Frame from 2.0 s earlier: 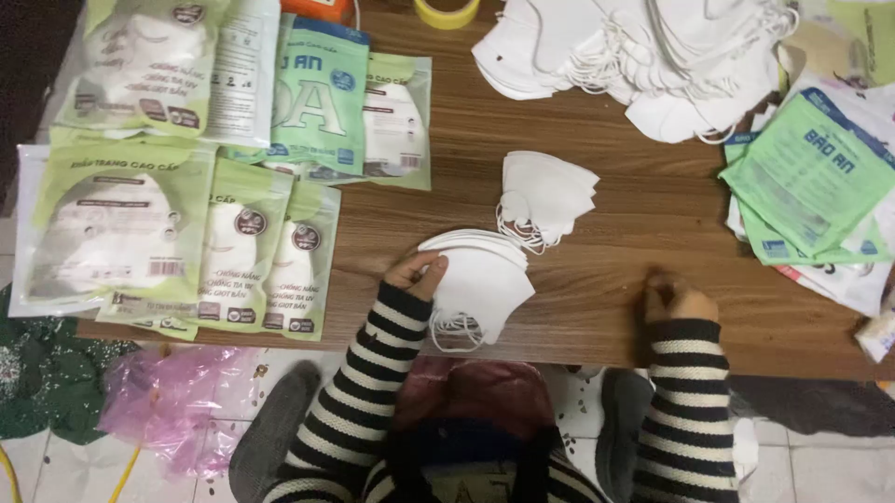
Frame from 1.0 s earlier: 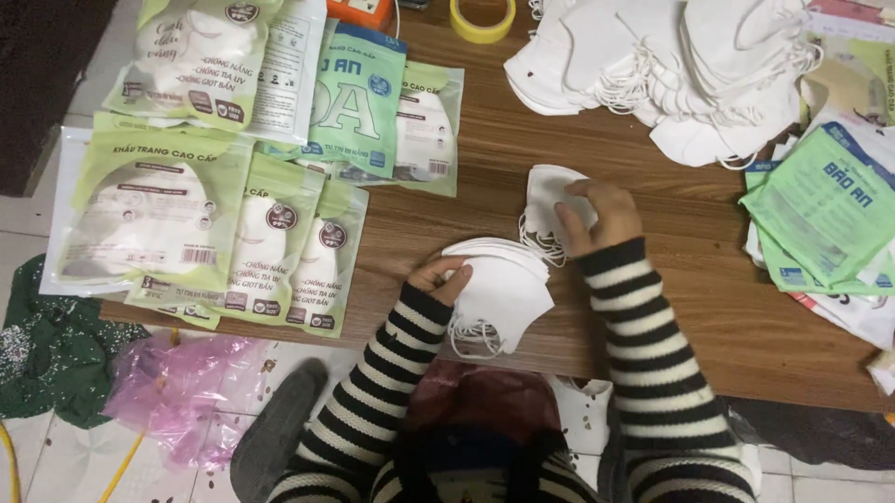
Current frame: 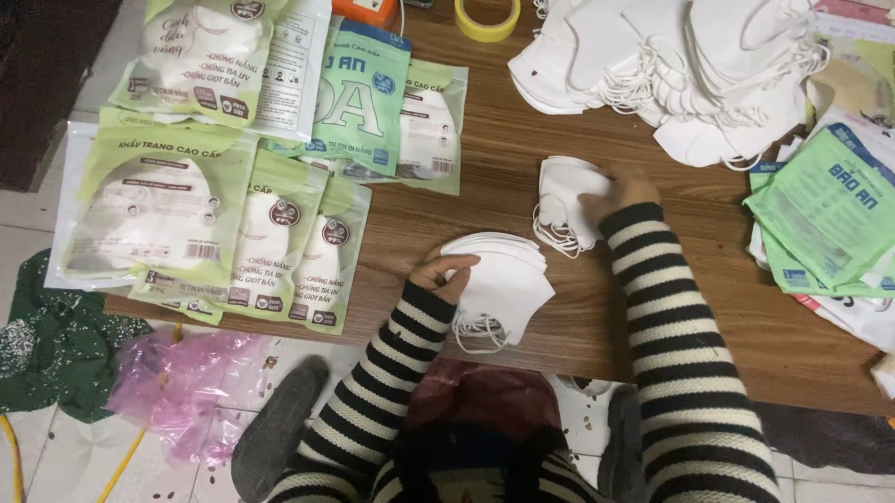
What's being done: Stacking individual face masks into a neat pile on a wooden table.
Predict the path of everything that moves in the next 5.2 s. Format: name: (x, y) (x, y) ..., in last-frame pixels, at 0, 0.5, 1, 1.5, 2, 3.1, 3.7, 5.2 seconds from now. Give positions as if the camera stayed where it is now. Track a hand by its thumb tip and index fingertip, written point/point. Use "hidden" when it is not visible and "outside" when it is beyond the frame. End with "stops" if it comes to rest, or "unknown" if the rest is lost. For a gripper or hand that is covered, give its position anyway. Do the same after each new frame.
white face mask: (575, 193) (541, 236) (504, 285) (504, 285) hidden hidden hidden hidden
white face mask: hidden (575, 183) (575, 183) (574, 195) (518, 270) (505, 280) (505, 280) hidden
white face mask: hidden hidden hidden hidden (586, 190) (576, 190) (585, 200) (596, 205)
left hand: (467, 268)/(474, 256) (461, 253)/(472, 248) (464, 254)/(472, 252) (456, 263)/(464, 263) (459, 248)/(471, 249) (457, 255)/(464, 254) (464, 257)/(470, 257) (467, 267)/(474, 255)
right hand: (586, 193)/(599, 175) (564, 222)/(569, 210) (576, 185)/(593, 174) (587, 199)/(610, 180) (534, 243)/(543, 230) (574, 201)/(618, 156) (617, 185)/(622, 183) (583, 205)/(599, 188)

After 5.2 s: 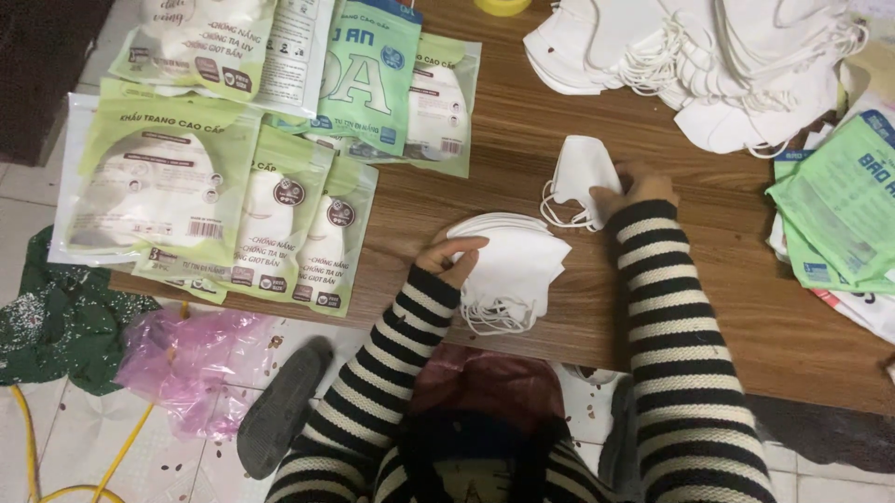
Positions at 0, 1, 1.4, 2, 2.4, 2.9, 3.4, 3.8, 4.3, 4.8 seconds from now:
white face mask: (517, 267) (517, 267) (517, 267) (517, 267) (517, 267) (517, 267) (517, 267) (517, 267) (615, 193) (536, 261)
white face mask: (585, 173) (515, 266) (555, 254) (532, 285) (455, 218) (513, 235) (532, 243) (521, 251) (521, 251) hidden
stack of white face masks: (510, 265) (510, 265) (510, 265) (510, 265) (522, 260) (592, 200) (612, 200) stops
left hand: (475, 252)/(483, 239) (465, 236)/(475, 237) (465, 231)/(476, 232) (494, 256)/(472, 219) (395, 230)/(392, 226) (453, 224)/(453, 207) (492, 222)/(493, 209) (487, 226)/(496, 214) (495, 232)/(505, 221) (491, 231)/(506, 226)
right hand: (597, 190)/(615, 173) (540, 250)/(544, 243) (585, 215)/(579, 214) (553, 264)/(553, 256) (494, 305)/(495, 265) (569, 232)/(564, 207) (613, 203)/(649, 151) (610, 204)/(646, 163) (628, 205)/(653, 182) (556, 244)/(562, 236)

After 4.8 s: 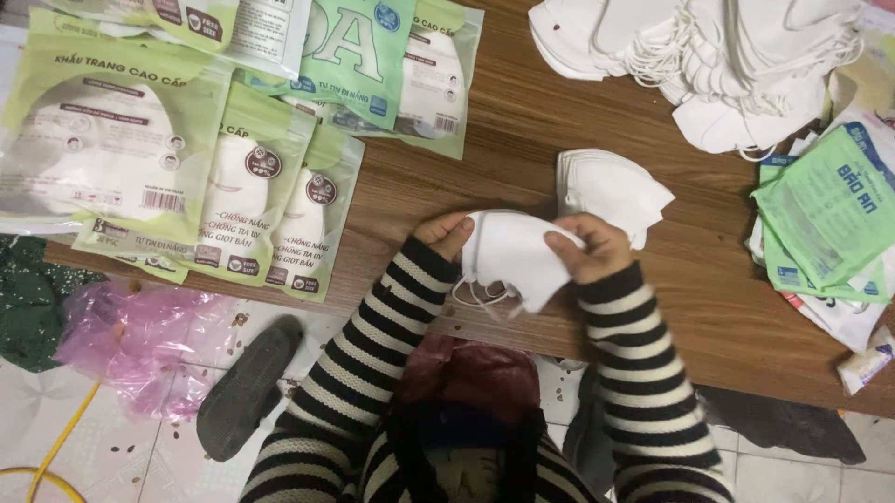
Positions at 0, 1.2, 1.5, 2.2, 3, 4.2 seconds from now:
white face mask: hidden hidden hidden (609, 187) (615, 205) (511, 258)
white face mask: (615, 190) (605, 195) (596, 243) (513, 257) (513, 257) hidden
right hand: (542, 236)/(549, 228) (623, 195)/(634, 186) (617, 215)/(634, 208) (593, 205)/(599, 202) (651, 193)/(659, 193) (600, 196)/(638, 160)

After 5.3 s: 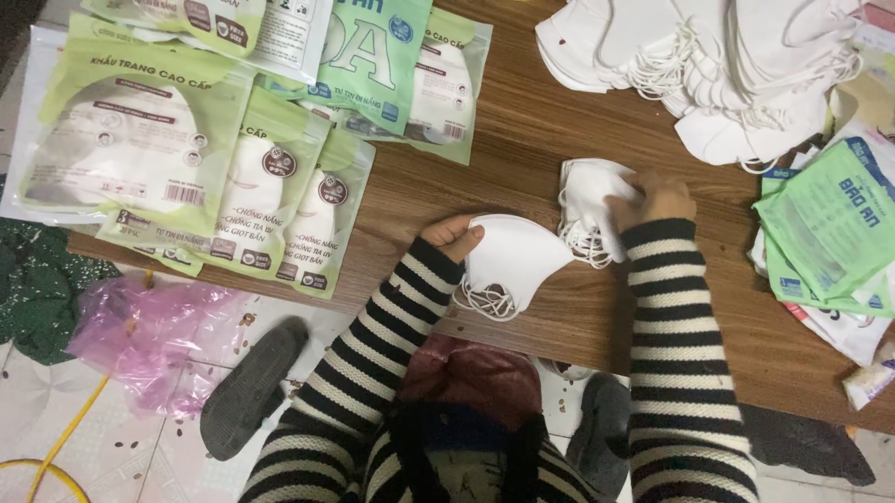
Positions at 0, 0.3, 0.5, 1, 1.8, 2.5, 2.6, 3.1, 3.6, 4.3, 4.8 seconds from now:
white face mask: (600, 196) (595, 206) (544, 242) (515, 257) (567, 256) (505, 251) (512, 248) (512, 248) (512, 248) (512, 248) hidden
white face mask: hidden hidden (609, 188) (609, 188) (609, 188) (609, 188) (609, 188) (609, 188) (600, 192) (577, 230) (514, 250)
left hand: (485, 227)/(494, 216) (482, 223)/(490, 215) (484, 222)/(493, 213) (477, 219)/(485, 210) (474, 214)/(484, 206) (489, 228)/(489, 210) (487, 228)/(487, 208) (484, 232)/(483, 199) (482, 234)/(494, 230) (477, 216)/(491, 217) (485, 223)/(491, 231)
right hand: (611, 199)/(630, 184) (625, 191)/(636, 181) (570, 218)/(579, 195) (534, 233)/(538, 216) (579, 230)/(588, 215) (517, 222)/(524, 215) (534, 207)/(547, 203) (602, 196)/(638, 166) (610, 193)/(637, 177) (604, 205)/(622, 192) (587, 191)/(593, 189)

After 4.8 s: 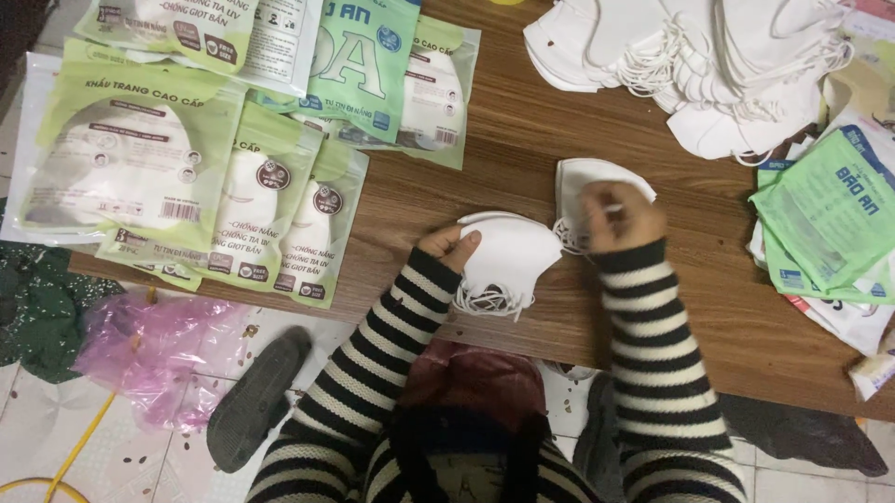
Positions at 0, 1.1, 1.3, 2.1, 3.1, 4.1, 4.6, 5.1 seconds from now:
white face mask: (600, 184) (612, 204) (549, 241) (496, 259) (491, 264) (513, 263) stops
left hand: (481, 231)/(487, 238) (479, 232)/(463, 261) (468, 233)/(478, 237) (472, 223)/(483, 223) (471, 224)/(480, 227) (473, 244)/(477, 238) (482, 238)/(488, 223) (493, 226)/(482, 238)
right hand: (581, 195)/(588, 193) (654, 182)/(665, 179) (572, 206)/(583, 190) (509, 228)/(514, 218) (510, 244)/(518, 239) (569, 206)/(576, 185) (599, 207)/(641, 177) (600, 217)/(635, 199)

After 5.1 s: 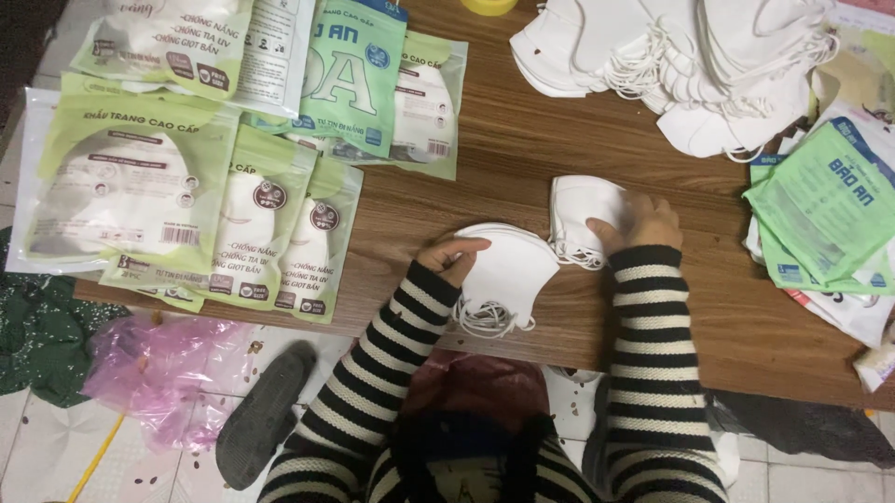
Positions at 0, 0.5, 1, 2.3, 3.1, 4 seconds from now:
white face mask: (589, 210) (590, 214) (582, 256) (514, 274) (509, 268) (509, 268)
white face mask: hidden hidden (594, 207) (594, 207) (594, 207) (619, 219)
left hand: (486, 233)/(475, 246) (479, 247)/(485, 237) (473, 249)/(479, 238) (459, 238)/(473, 245) (480, 244)/(479, 233) (488, 249)/(495, 235)
right hand: (593, 219)/(627, 199) (614, 212)/(626, 210) (627, 218)/(634, 214) (551, 246)/(556, 240) (585, 222)/(621, 195) (589, 225)/(604, 217)

